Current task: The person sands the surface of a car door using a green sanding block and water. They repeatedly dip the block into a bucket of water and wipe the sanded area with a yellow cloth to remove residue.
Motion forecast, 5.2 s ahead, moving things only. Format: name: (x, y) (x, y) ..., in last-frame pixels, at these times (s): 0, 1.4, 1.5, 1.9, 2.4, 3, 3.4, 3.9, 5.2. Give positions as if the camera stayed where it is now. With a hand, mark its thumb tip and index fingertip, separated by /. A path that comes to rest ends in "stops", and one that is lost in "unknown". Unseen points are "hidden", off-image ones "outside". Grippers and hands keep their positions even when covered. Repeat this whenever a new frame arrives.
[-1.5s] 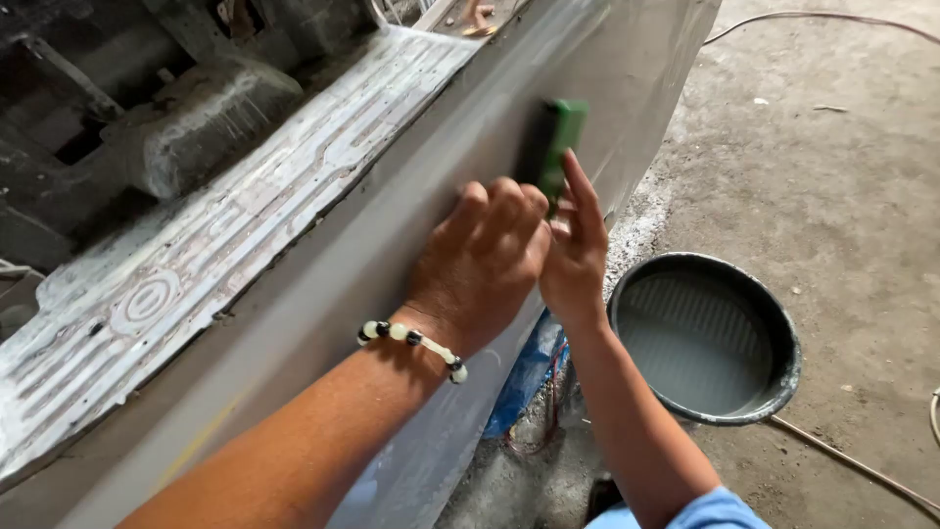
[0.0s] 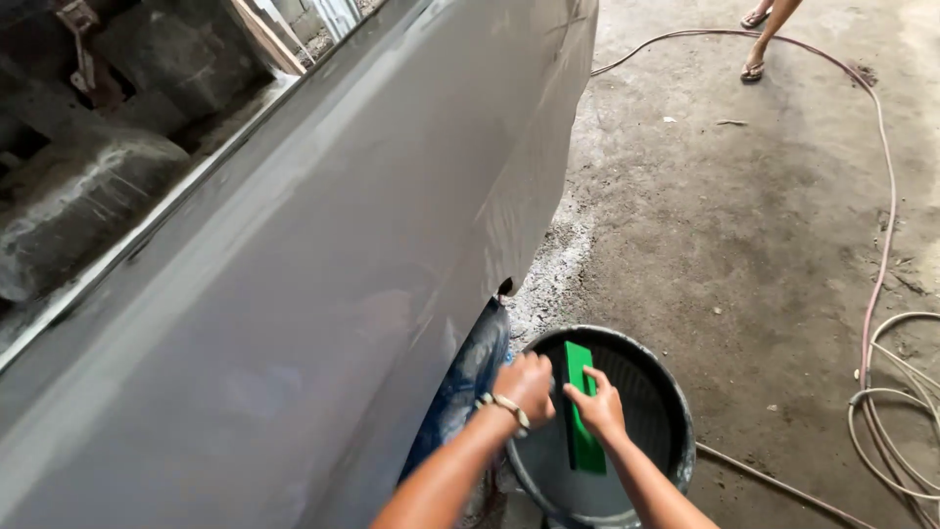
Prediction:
green sanding block: (583, 407) (583, 405) (581, 415) (536, 394) (476, 394) (235, 491) (396, 307) (420, 262) (424, 286)
yellow and dark sponge cloth: hidden (583, 373) (568, 359) (514, 377) (400, 412) (64, 519) (179, 425) (269, 282) (300, 281)
left hand: (544, 399)/(539, 374) (603, 390)/(589, 384) (590, 371)/(567, 361) (342, 180)/(342, 158) (233, 358)/(244, 311) outside/(85, 494) (150, 415)/(173, 361) (268, 298)/(259, 228) (289, 293)/(289, 237)
right hand: (566, 387)/(587, 368) (582, 392)/(580, 384) (586, 385)/(576, 387) (534, 372)/(533, 357) (476, 368)/(472, 345) (219, 503)/(259, 412) (384, 293)/(428, 247) (403, 249)/(443, 199) (413, 277)/(450, 235)

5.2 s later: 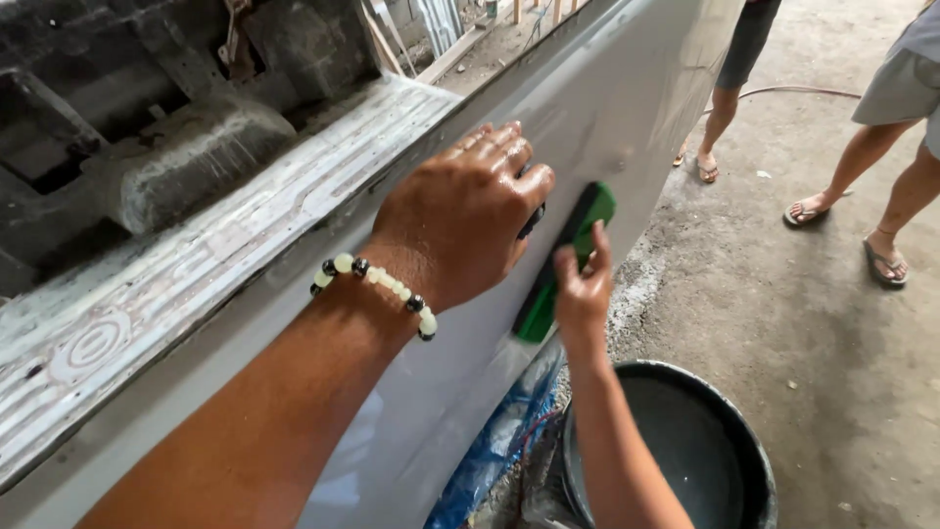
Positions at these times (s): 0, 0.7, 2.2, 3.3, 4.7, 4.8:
green sanding block: (564, 262) (535, 303) (568, 210) (499, 290) (526, 316) (468, 377)
yellow and dark sponge cloth: (529, 217) (537, 216) (551, 204) (366, 416) (432, 375) (443, 354)
left hand: (518, 226)/(529, 178) (507, 204)/(531, 172) (535, 207)/(549, 150) (363, 449)/(381, 370) (413, 383)/(423, 294) (415, 380)/(431, 299)
right hand: (560, 250)/(597, 220) (534, 296)/(570, 260) (561, 202)/(598, 161) (485, 301)/(529, 237) (520, 312)/(556, 273) (473, 370)/(523, 321)

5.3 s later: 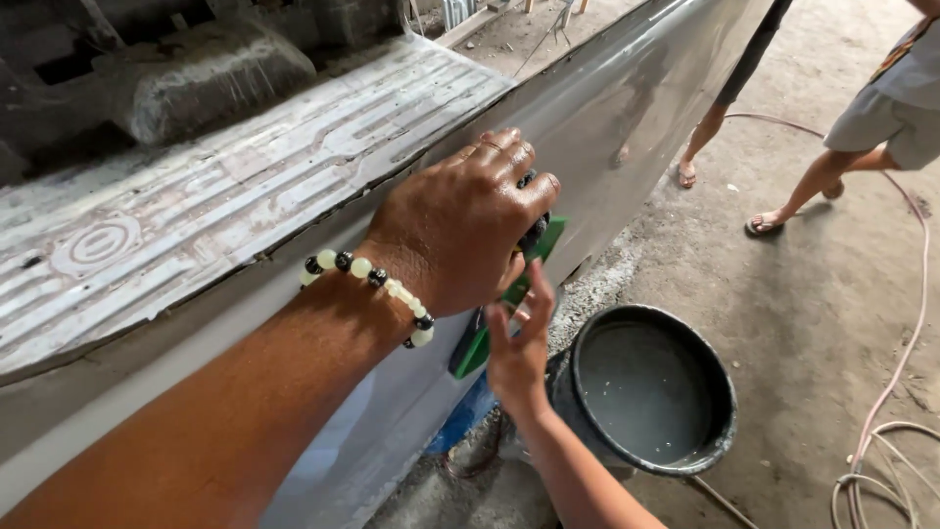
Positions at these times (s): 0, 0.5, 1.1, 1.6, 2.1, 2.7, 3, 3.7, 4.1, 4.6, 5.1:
green sanding block: (507, 297) (479, 331) (544, 287) (546, 293) (464, 333) (476, 334) (452, 357) (488, 316) (475, 363) (430, 425) (483, 384)
yellow and dark sponge cloth: (533, 223) (532, 230) (537, 225) (552, 225) (549, 200) hidden hidden hidden hidden (437, 339) (446, 353)
left hand: (517, 250)/(539, 179) (518, 252)/(542, 184) (525, 253)/(542, 174) (533, 247)/(554, 176) (532, 231)/(556, 177) (546, 200)/(545, 169) (469, 263)/(451, 232) (403, 358)/(435, 302) (418, 364)/(439, 320) (419, 363)/(445, 324) (434, 366)/(459, 334)
right hand: (493, 304)/(533, 262) (462, 345)/(509, 291) (534, 288)/(570, 263) (537, 294)/(575, 269) (448, 340)/(501, 287) (459, 336)/(510, 281) (431, 369)/(493, 310) (460, 322)/(529, 265) (460, 373)/(519, 321) (427, 425)/(492, 366) (466, 400)/(519, 352)

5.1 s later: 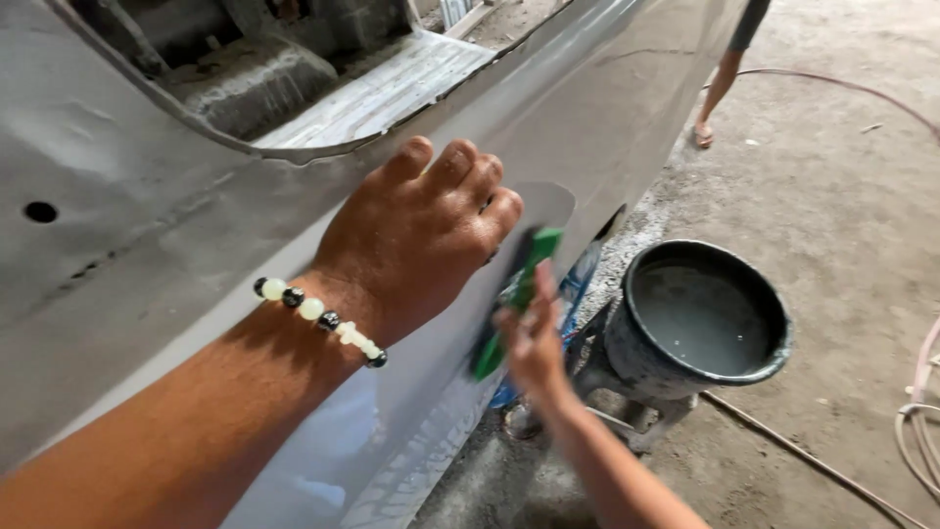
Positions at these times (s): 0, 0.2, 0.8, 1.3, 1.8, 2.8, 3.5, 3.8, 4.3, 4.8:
green sanding block: (515, 301) (535, 291) (471, 336) (493, 318) (439, 369) (454, 362) (431, 321) (332, 463) (419, 350) (482, 313)
yellow and dark sponge cloth: (486, 212) (488, 218) (492, 236) (447, 279) (394, 331) (280, 393) (335, 402) (328, 389) (333, 398) (333, 400)
left hand: (478, 223)/(494, 195) (481, 225)/(497, 199) (487, 235)/(495, 209) (484, 243)/(492, 220) (394, 324)/(389, 279) (302, 404)/(287, 335) (325, 372)/(329, 329) (323, 382)/(323, 317) (317, 384)/(312, 327) (319, 396)/(322, 335)
right hand: (502, 316)/(543, 270) (529, 286)/(567, 255) (444, 370)/(486, 311) (478, 331)/(527, 268) (409, 390)/(471, 315) (427, 379)/(490, 311) (416, 333)/(482, 244) (317, 485)/(352, 403) (401, 373)/(458, 287) (454, 335)/(514, 267)

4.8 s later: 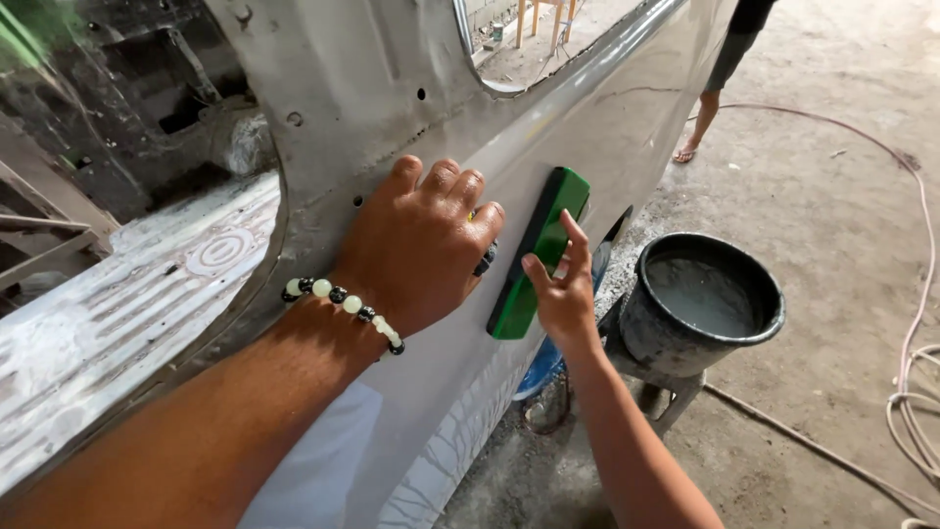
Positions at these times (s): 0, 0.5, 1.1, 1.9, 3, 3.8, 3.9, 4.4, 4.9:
green sanding block: (538, 253) (513, 302) (499, 338) (495, 355) (473, 365) (491, 263) (538, 202) (568, 168) (526, 248)
yellow and dark sponge cloth: (483, 257) (488, 263) (492, 267) (496, 262) hidden (490, 255) (489, 255) (527, 182) (549, 173)
left hand: (475, 256)/(479, 218) (474, 247)/(476, 219) (479, 238)/(489, 216) (483, 233)/(490, 215) (503, 251)/(483, 243) (483, 223)/(474, 201) (482, 211)/(472, 195) (519, 179)/(517, 149) (545, 157)/(538, 140)
right hand: (518, 268)/(558, 221) (507, 305)/(539, 261) (484, 353)/(523, 307) (480, 366)/(516, 322) (474, 372)/(513, 310) (475, 292)/(494, 221) (528, 217)/(564, 154) (552, 168)/(591, 124) (515, 258)/(557, 202)

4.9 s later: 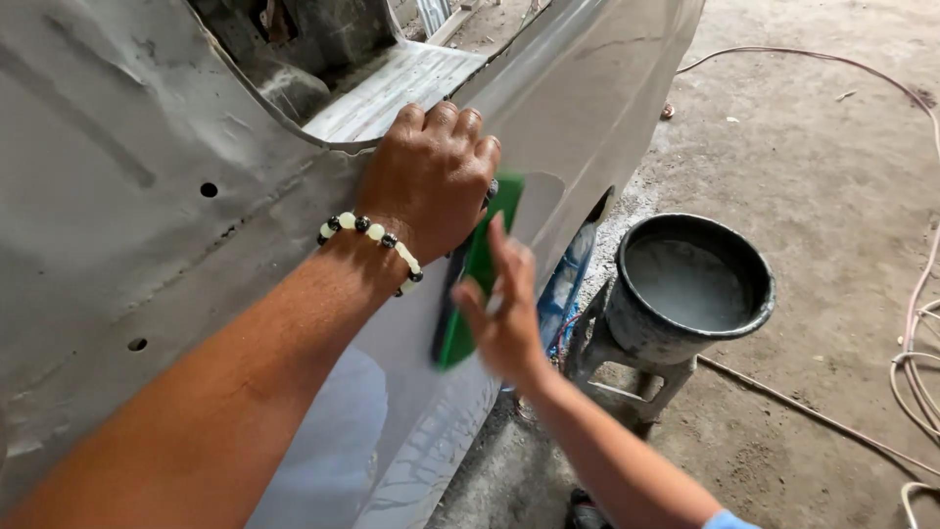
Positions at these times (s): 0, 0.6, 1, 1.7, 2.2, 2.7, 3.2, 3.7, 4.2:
green sanding block: (477, 270) (506, 263) (499, 288) (474, 314) (500, 215) (546, 130) (564, 114) (572, 117) (546, 191)
yellow and dark sponge cloth: (489, 193) (490, 200) (491, 204) (486, 202) (480, 191) (487, 194) (486, 200) (503, 177) (591, 81)
left hand: (482, 175)/(473, 155) (475, 180)/(478, 156) (481, 168)/(480, 152) (473, 175)/(475, 161) (469, 188)/(479, 149) (471, 173)/(477, 144) (472, 175)/(479, 156) (492, 152)/(497, 135) (587, 50)/(592, 27)
right hand: (467, 281)/(507, 218) (493, 277)/(529, 222) (490, 301)/(524, 251) (473, 322)/(504, 266) (483, 242)/(511, 182) (514, 161)/(550, 96) (543, 134)/(579, 88) (554, 127)/(595, 78) (531, 198)/(566, 156)

